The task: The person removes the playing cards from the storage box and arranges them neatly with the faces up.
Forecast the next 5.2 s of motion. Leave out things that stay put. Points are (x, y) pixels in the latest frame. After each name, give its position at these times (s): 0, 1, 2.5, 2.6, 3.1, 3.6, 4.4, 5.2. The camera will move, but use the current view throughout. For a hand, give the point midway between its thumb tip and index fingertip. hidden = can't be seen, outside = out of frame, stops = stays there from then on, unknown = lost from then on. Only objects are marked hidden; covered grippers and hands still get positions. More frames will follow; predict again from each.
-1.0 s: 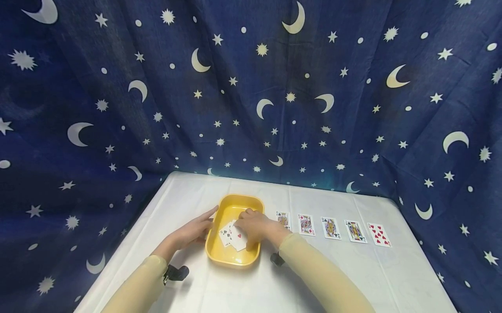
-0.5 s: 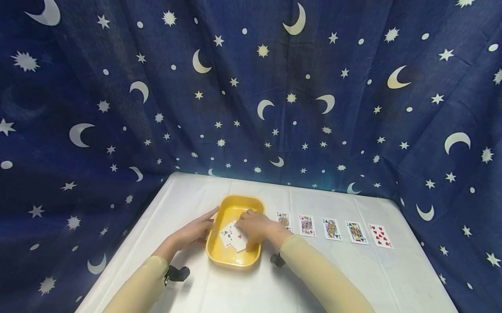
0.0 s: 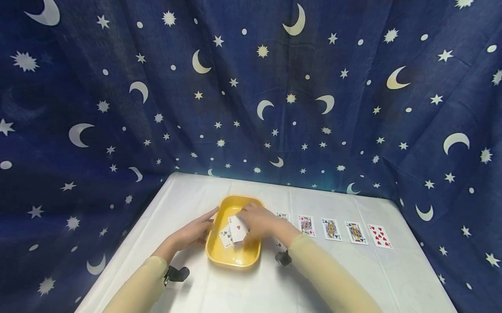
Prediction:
ace of hearts card: (238, 229) (287, 219) (309, 254) (309, 254) (311, 258) (311, 258) (312, 258) (312, 253)
right hand: (238, 231) (287, 219) (312, 256) (312, 257) (313, 260) (313, 260) (314, 261) (310, 249)

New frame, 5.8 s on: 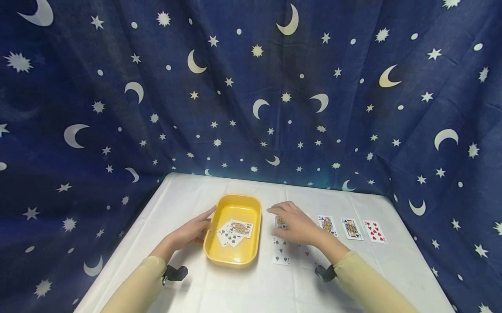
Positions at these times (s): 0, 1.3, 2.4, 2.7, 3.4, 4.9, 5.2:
black queen card: (241, 229) (234, 228) (234, 236) (234, 236) (234, 236) (248, 218) (267, 217)
right hand: (271, 222) (235, 244) (237, 240) (237, 240) (237, 241) (248, 221) (266, 218)

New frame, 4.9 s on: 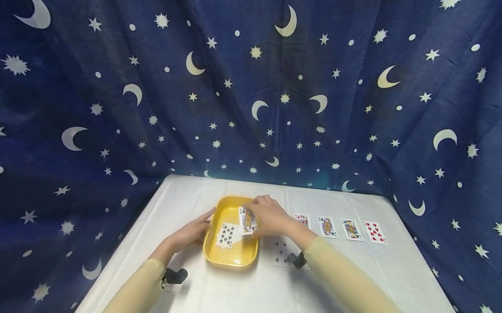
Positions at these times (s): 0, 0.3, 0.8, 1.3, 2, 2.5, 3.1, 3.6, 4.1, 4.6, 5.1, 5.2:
black queen card: (248, 219) (266, 218) (299, 223) (321, 240) (335, 257) stops
right hand: (248, 223) (266, 220) (301, 225) (324, 242) (339, 260) (338, 263) (338, 263) (338, 264) (335, 251) (304, 226) (264, 216) (258, 217)

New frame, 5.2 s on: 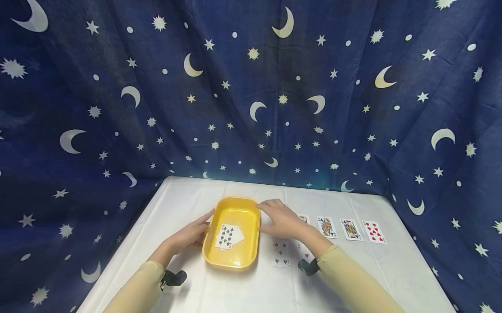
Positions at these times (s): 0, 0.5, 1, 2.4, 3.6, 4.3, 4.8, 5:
ten of spades card: (226, 236) (226, 236) (224, 236) (224, 237) (259, 217) (317, 220) (349, 242) (355, 250)
right hand: (257, 218) (232, 229) (228, 240) (228, 241) (259, 218) (320, 222) (352, 245) (359, 252)

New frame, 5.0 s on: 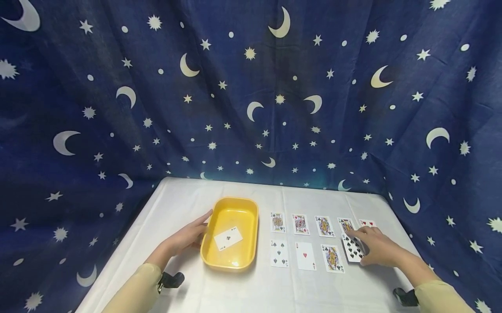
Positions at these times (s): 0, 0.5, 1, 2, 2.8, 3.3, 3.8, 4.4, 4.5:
ten of spades card: (353, 249) (359, 260) stops
right hand: (357, 251) (362, 262) (363, 265) (362, 262) (298, 224) (248, 229) (232, 252) (229, 256) (229, 255)

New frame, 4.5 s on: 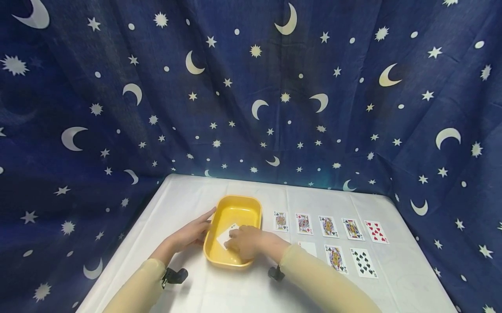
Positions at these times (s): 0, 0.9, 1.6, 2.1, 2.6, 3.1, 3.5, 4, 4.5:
ace of clubs card: (227, 237) (228, 238) (230, 239) (230, 238) (229, 240) (229, 241) (229, 240) (230, 237) (242, 226)
right hand: (231, 253) (233, 252) (234, 243) (236, 244) (235, 243) (236, 247) (234, 247) (235, 242) (245, 230)

